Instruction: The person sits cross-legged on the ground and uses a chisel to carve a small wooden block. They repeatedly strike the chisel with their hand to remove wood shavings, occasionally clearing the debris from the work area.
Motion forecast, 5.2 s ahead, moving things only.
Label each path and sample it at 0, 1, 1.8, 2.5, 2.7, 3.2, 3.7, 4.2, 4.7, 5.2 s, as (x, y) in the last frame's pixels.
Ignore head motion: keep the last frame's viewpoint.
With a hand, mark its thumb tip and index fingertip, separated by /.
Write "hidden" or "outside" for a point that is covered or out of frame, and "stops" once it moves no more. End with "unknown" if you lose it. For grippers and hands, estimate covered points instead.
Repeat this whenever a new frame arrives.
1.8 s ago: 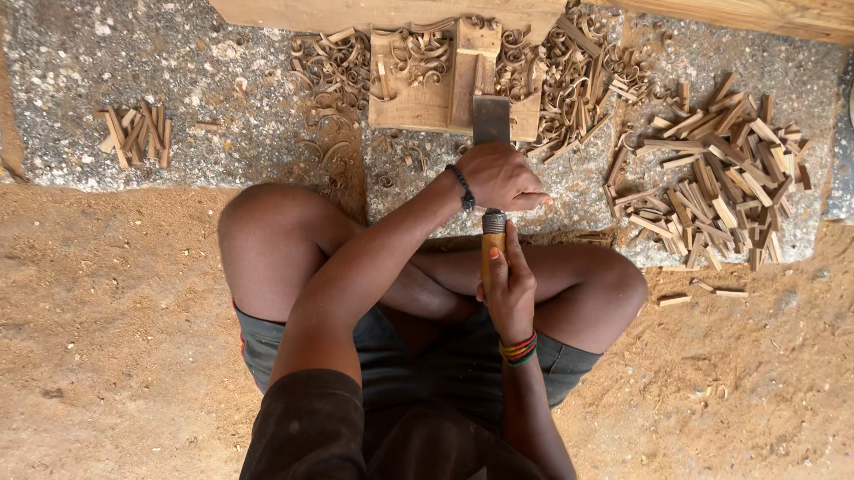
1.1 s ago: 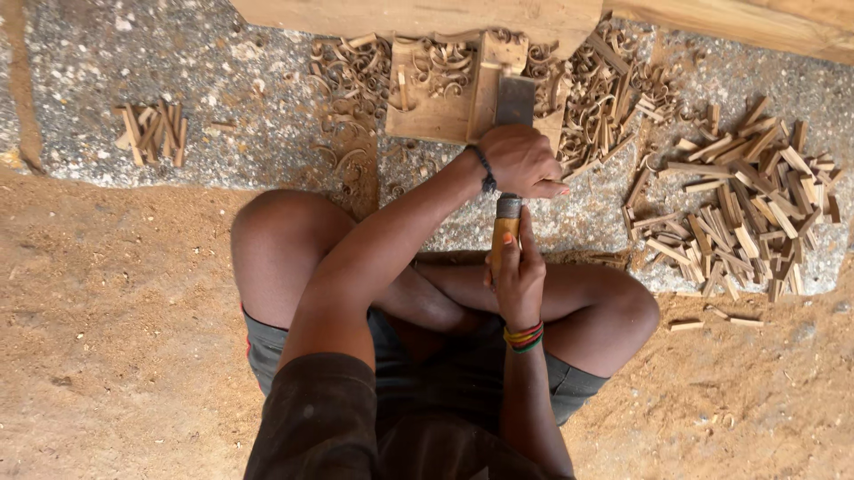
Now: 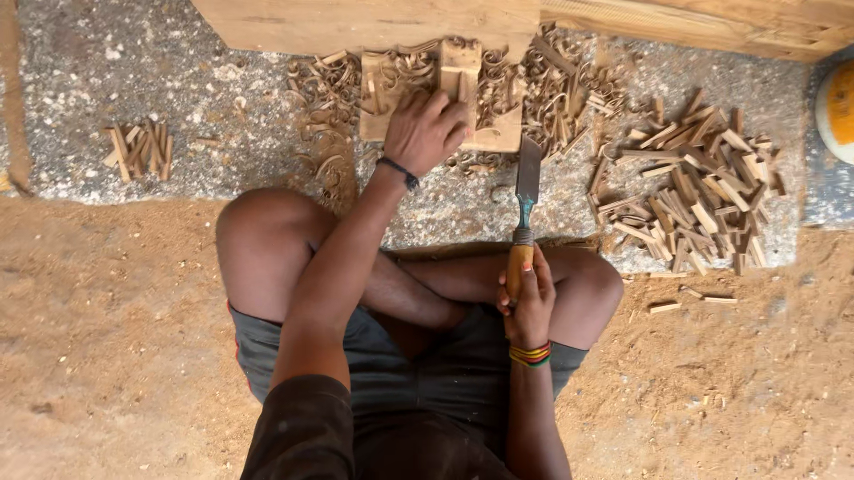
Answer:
wide chisel with wooden handle: (524, 221) (534, 216) (500, 212) (493, 210) (488, 201) (487, 174) (511, 181) (512, 214) (509, 212) (502, 212)
left hand: (465, 125)/(458, 110) (494, 141)/(494, 75) (554, 222)/(516, 210) (542, 210)/(510, 209) (542, 203)/(508, 203) (537, 175)/(500, 170) (568, 188)/(555, 179) (571, 214)/(545, 210) (566, 211)/(546, 206) (557, 201)/(523, 206)
right hand: (530, 263)/(533, 240) (533, 264)/(546, 238) (510, 265)/(517, 235) (498, 260)/(510, 231) (491, 250)/(505, 223) (488, 217)/(501, 189) (518, 229)/(521, 202) (526, 263)/(531, 234) (526, 261)/(530, 233) (512, 262)/(518, 232)

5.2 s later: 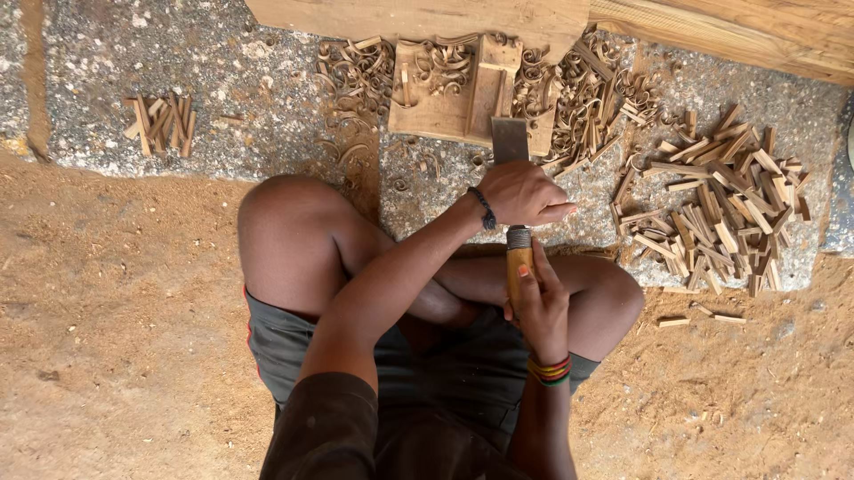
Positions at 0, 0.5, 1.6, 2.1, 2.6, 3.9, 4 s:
wide chisel with wooden handle: (516, 216) (502, 201) (510, 171) (511, 197) (499, 184) (538, 225) (531, 229)
small wooden peg: (502, 93) (502, 93) (502, 93) (502, 93) (502, 93) (488, 117) (497, 123)
left hand: (573, 209)/(538, 210) (552, 203)/(528, 203) (566, 176)/(534, 171) (565, 193)/(531, 197) (554, 183)/(521, 185) (488, 109)/(473, 106) (481, 114)/(478, 106)
right hand: (524, 268)/(532, 238) (503, 252)/(516, 224) (514, 218)/(522, 191) (518, 248)/(525, 221) (503, 233)/(513, 206) (533, 276)/(545, 251) (529, 277)/(541, 251)

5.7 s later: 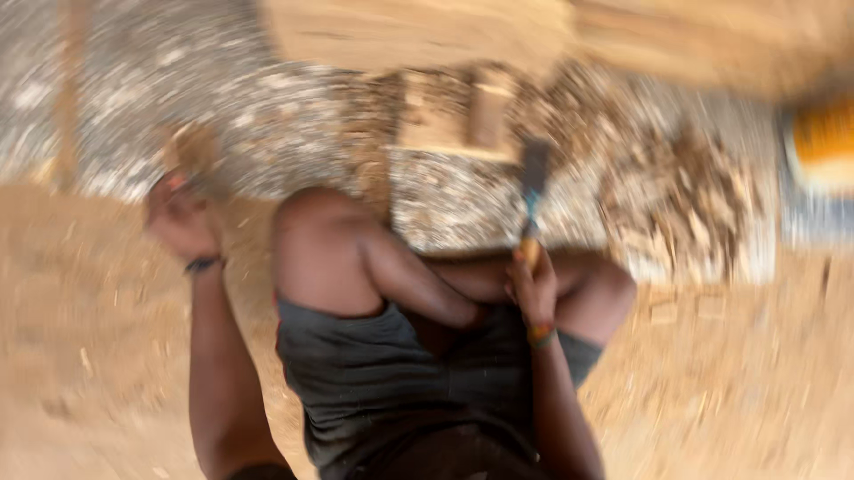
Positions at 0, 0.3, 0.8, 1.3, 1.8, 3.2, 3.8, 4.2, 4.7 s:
wide chisel with wooden handle: (531, 216) (522, 220) (565, 239) (580, 240) (574, 236) (556, 196) (551, 201) (557, 204) (568, 202)
small pale wooden stick: hidden hidden hidden (738, 198) (723, 185) (540, 93) (537, 97) (539, 97) (548, 96)
left hand: (180, 184)/(183, 179) (267, 220)/(271, 213) (656, 213)/(655, 205) (715, 205)/(726, 184) (696, 195)/(700, 181) (526, 83)/(553, 65) (531, 126)/(542, 70) (532, 124)/(544, 71) (596, 209)/(617, 165)
right hand: (518, 256)/(520, 252) (521, 268)/(525, 252) (544, 278)/(567, 262) (558, 286)/(581, 267) (551, 282)/(573, 267) (534, 235)/(553, 225) (532, 239)/(545, 229) (541, 249)/(553, 233) (560, 246)/(575, 227)

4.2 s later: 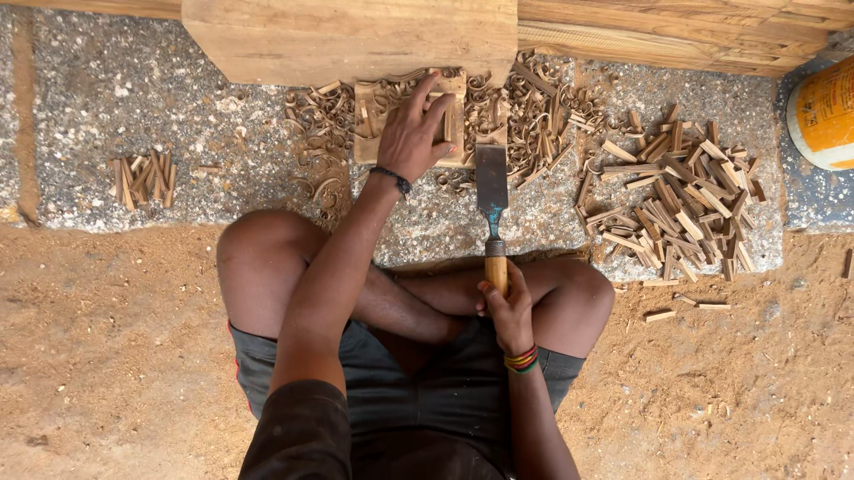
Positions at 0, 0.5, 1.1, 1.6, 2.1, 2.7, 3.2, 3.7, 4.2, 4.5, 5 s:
wide chisel with wooden handle: (494, 229) (498, 233) (480, 237) (476, 231) (475, 210) (560, 209) (535, 241) (524, 230) (511, 233) (498, 237) (482, 236)
left hand: (452, 149)/(447, 95) (529, 235)/(540, 185) (527, 238)/(496, 239) (524, 233)/(496, 233) (516, 215)/(485, 214) (500, 190)/(494, 180) (450, 156)/(445, 130) (448, 155)/(433, 131) (468, 158)/(442, 103) (527, 223)/(529, 178) (531, 238)/(501, 234)
right hand: (485, 283)/(497, 259) (497, 285)/(512, 256) (501, 284)/(501, 259) (492, 277)/(494, 252) (478, 256)/(485, 230) (556, 257)/(553, 233) (545, 286)/(547, 260) (533, 278)/(538, 252) (521, 279)/(526, 253) (510, 285)/(517, 257) (500, 283)/(503, 255)

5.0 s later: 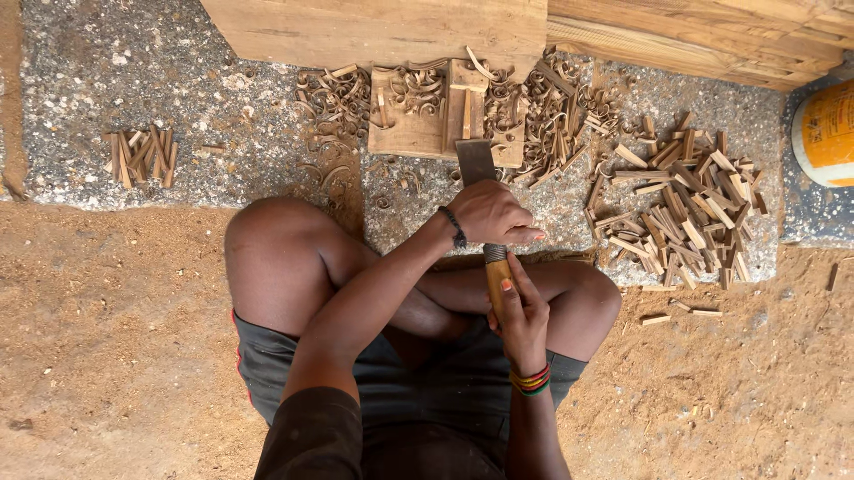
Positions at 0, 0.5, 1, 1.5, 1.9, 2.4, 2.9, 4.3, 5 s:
wide chisel with wooden handle: (490, 232) (490, 230) (480, 224) (479, 190) (476, 182) (538, 231) (515, 222) (509, 227) (490, 224)
left hand: (539, 237)/(507, 230) (539, 234)/(506, 229) (529, 230)/(503, 226) (528, 200)/(495, 193) (525, 192)/(501, 182) (474, 137)/(466, 106) (462, 138)/(459, 108) (530, 205)/(537, 139) (545, 230)/(506, 219)
right hand: (507, 282)/(509, 253) (509, 278)/(510, 252) (487, 274)/(493, 248) (481, 236)/(492, 211) (483, 230)/(490, 205) (538, 273)/(544, 251) (523, 267)/(527, 245) (523, 273)/(524, 249) (508, 271)/(509, 244)

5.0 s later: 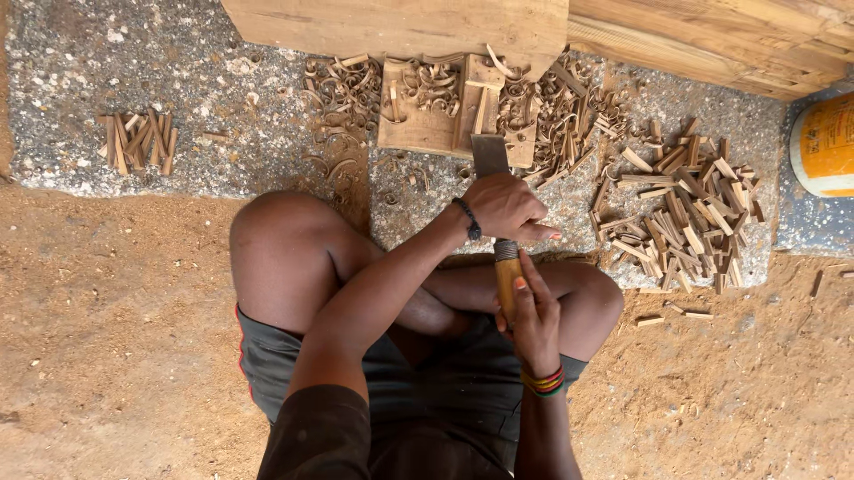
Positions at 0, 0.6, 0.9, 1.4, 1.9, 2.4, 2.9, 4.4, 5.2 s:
wide chisel with wooden handle: (502, 228) (488, 206) (488, 194) (525, 211) (504, 210) (493, 200) (501, 203) (520, 240) (509, 231)
left hand: (556, 237)/(516, 223) (539, 217)/(502, 209) (534, 212)/(500, 204) (572, 222)/(542, 211) (551, 220)/(514, 211) (543, 207)/(516, 202) (528, 197)/(519, 186) (555, 225)/(569, 173) (561, 235)/(525, 227)
right hand: (521, 277)/(521, 250) (491, 255)/(498, 229) (491, 239)/(497, 211) (533, 262)/(533, 233) (517, 262)/(518, 235) (503, 245)/(507, 219) (516, 244)/(510, 219) (532, 289)/(535, 262) (527, 280)/(525, 254)

